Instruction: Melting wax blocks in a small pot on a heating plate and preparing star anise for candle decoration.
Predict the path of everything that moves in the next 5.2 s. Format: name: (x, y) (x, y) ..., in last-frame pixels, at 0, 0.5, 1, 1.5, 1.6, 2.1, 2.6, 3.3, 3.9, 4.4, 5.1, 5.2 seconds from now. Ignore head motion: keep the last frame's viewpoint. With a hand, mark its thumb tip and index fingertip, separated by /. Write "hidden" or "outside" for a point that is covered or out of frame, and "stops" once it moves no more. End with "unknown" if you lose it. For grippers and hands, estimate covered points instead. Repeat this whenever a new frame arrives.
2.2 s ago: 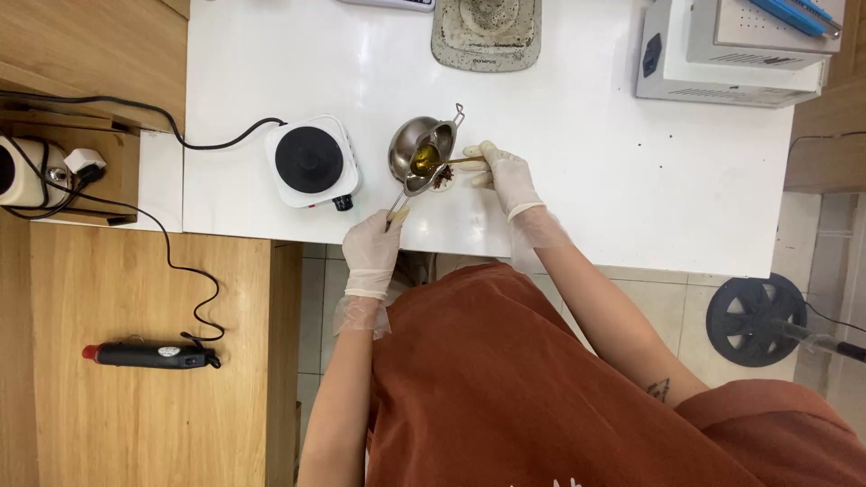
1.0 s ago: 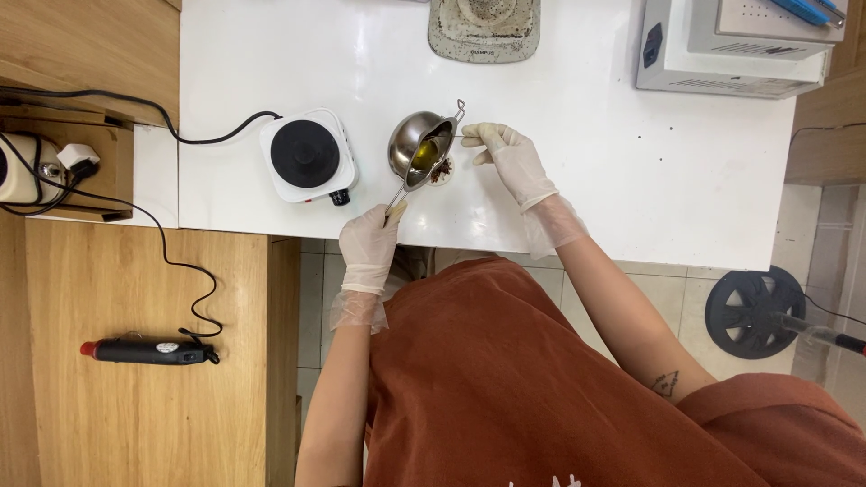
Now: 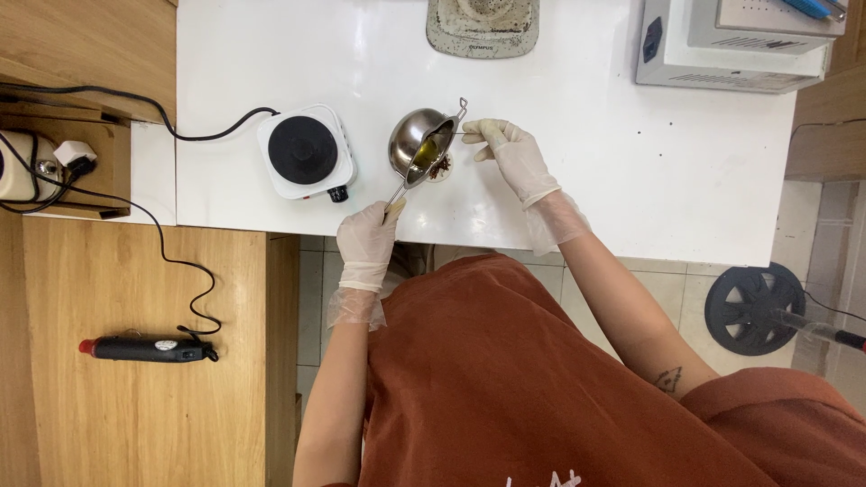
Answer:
right hand: (481, 122)/(467, 133) (483, 121)/(469, 130) (487, 121)/(472, 130) (492, 121)/(475, 129) (495, 116)/(476, 128) (497, 116)/(477, 128) (500, 121)/(483, 138) (491, 120)/(472, 132) (499, 113)/(479, 126) (501, 117)/(484, 135) (500, 110)/(478, 125) (500, 111)/(478, 126)

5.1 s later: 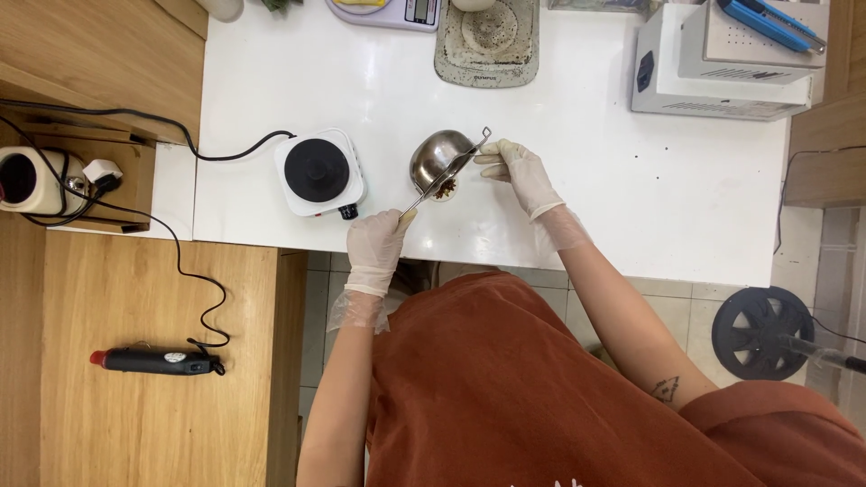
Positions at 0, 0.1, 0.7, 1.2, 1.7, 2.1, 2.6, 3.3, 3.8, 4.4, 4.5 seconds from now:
thin gold spoon: (475, 156) (474, 157) (472, 164) (473, 170) (473, 176) (471, 176) (473, 155) (481, 157) (483, 161) (478, 162) (478, 166)
right hand: (504, 138)/(483, 152) (503, 139)/(483, 154) (505, 145)/(486, 159) (511, 152)/(492, 165) (509, 160)/(489, 173) (506, 163)/(487, 175) (501, 147)/(485, 152) (503, 147)/(487, 153) (504, 150)/(488, 159) (508, 154)/(494, 162) (508, 155)/(494, 164)

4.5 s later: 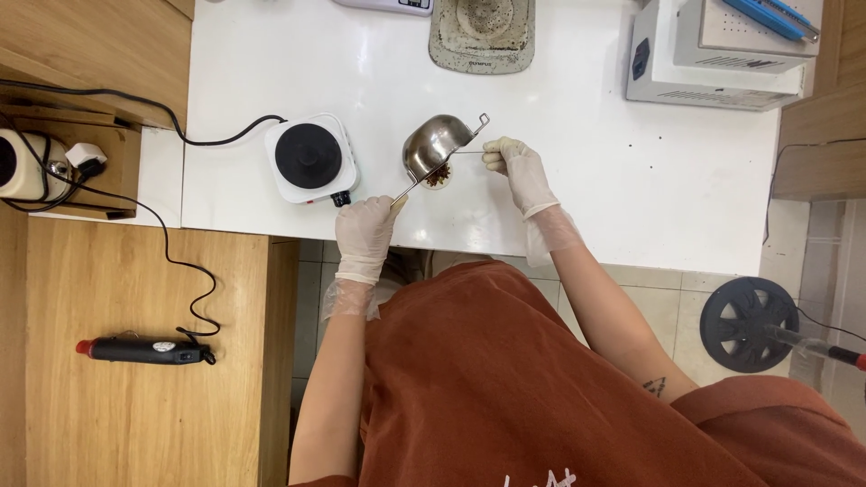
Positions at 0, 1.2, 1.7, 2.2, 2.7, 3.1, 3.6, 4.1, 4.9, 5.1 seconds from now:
small steel melting pot: (434, 146) (434, 146) (418, 139) (351, 135) (292, 157) (298, 152) (299, 164) stops
thin gold spoon: (470, 152) (469, 163) (481, 157) (400, 136) (317, 150) stops
small white candle cup with star anise: (437, 174) (437, 174) (437, 174) (437, 174) (437, 174) (437, 174) (434, 174) (440, 179) (467, 154) (466, 151)
left hand: (400, 204)/(384, 213) (406, 202)/(385, 215) (402, 197)/(388, 208) (364, 197)/(372, 217) (319, 209)/(339, 225) (314, 209)/(346, 221) (304, 229)/(305, 228) (284, 281)/(283, 279) (250, 268)/(256, 259) (247, 266)/(249, 246)
right hand: (501, 140)/(486, 150) (502, 152)/(490, 162) (518, 148)/(502, 157) (418, 113)/(405, 126) (477, 111)/(465, 121) (469, 164)/(475, 166) (414, 205)/(439, 147) (423, 201)/(439, 158) (455, 178)/(469, 132) (454, 178)/(471, 126)

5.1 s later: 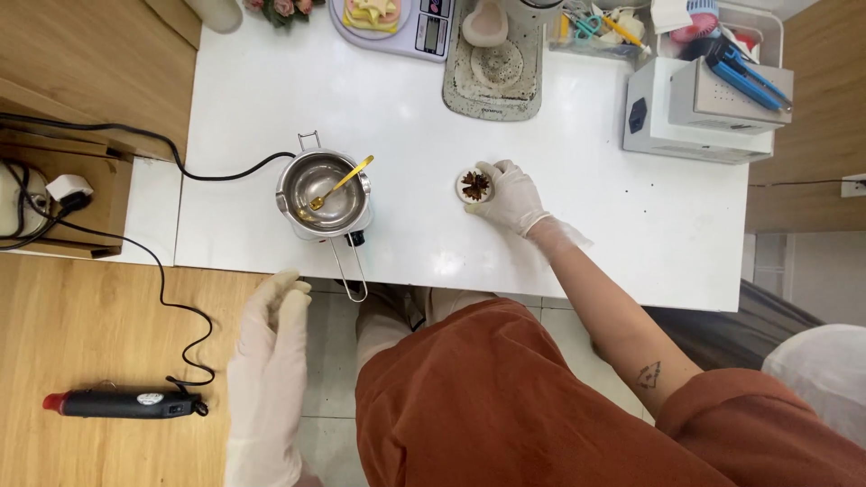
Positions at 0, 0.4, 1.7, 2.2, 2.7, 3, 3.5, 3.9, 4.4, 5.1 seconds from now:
small white candle cup with star anise: (474, 185) (455, 186) stops
white wax block: hidden hidden outside outside outside (311, 266) (355, 314) (334, 297) (304, 237) (304, 247)
left hand: (300, 299)/(293, 278) (497, 486)/(428, 396) unknown
right hand: (467, 211)/(482, 163) (470, 210)/(485, 161) outside outside outside (311, 284)/(293, 228) (361, 290)/(370, 310) (323, 275)/(340, 300) (293, 222)/(312, 253) (302, 229)/(317, 263)

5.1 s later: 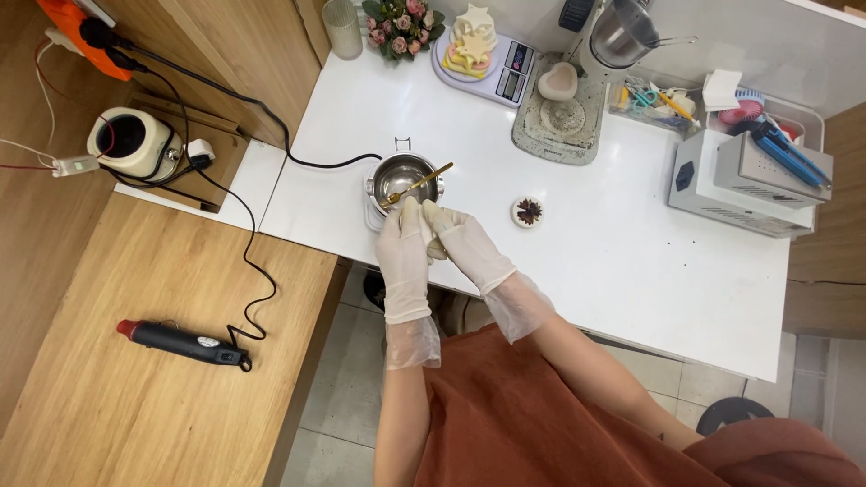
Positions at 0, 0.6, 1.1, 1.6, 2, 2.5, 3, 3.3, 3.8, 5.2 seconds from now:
white wax block: (424, 223) (358, 259) (436, 265) (460, 275) (476, 282) (473, 269) (468, 288) (472, 285) (451, 265) (438, 268)
left hand: (407, 203)/(419, 207) (322, 246)/(348, 238) (412, 254)/(439, 248) (391, 253)/(377, 253) (408, 251)/(428, 248) (401, 257)/(396, 258) (460, 270)/(464, 272) (463, 263)/(469, 267) (439, 246)/(443, 253) (419, 259)/(431, 252)
right hand: (429, 205)/(432, 239) (427, 187)/(446, 211) (443, 264)/(440, 277) (470, 271)/(467, 280) (488, 276)/(483, 285) (488, 260)/(481, 271) (471, 270)/(476, 291) (471, 266)/(473, 290) (448, 248)/(453, 276) (443, 266)/(441, 266)

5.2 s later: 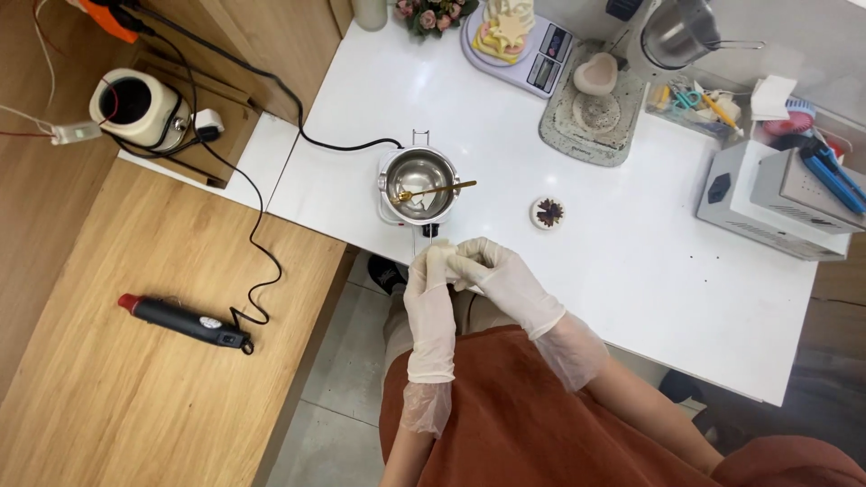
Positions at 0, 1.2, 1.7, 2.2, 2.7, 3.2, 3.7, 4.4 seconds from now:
small steel melting pot: (419, 185) (419, 185) (419, 185) (419, 185) (419, 185) (437, 186) (432, 187) (429, 158)
thin gold spoon: (438, 189) (438, 189) (438, 189) (438, 189) (438, 189) (442, 183) (438, 182) (439, 154)
white wax block: (448, 260) outside stops
left hand: (431, 254)/(443, 247) (468, 247)/(456, 231) unknown
right hand: (454, 263)/(452, 262) outside (560, 259)/(550, 262) (558, 252)/(546, 254) (489, 208)/(504, 190) (454, 175)/(445, 180) (439, 170)/(441, 181) (436, 141)/(443, 158)

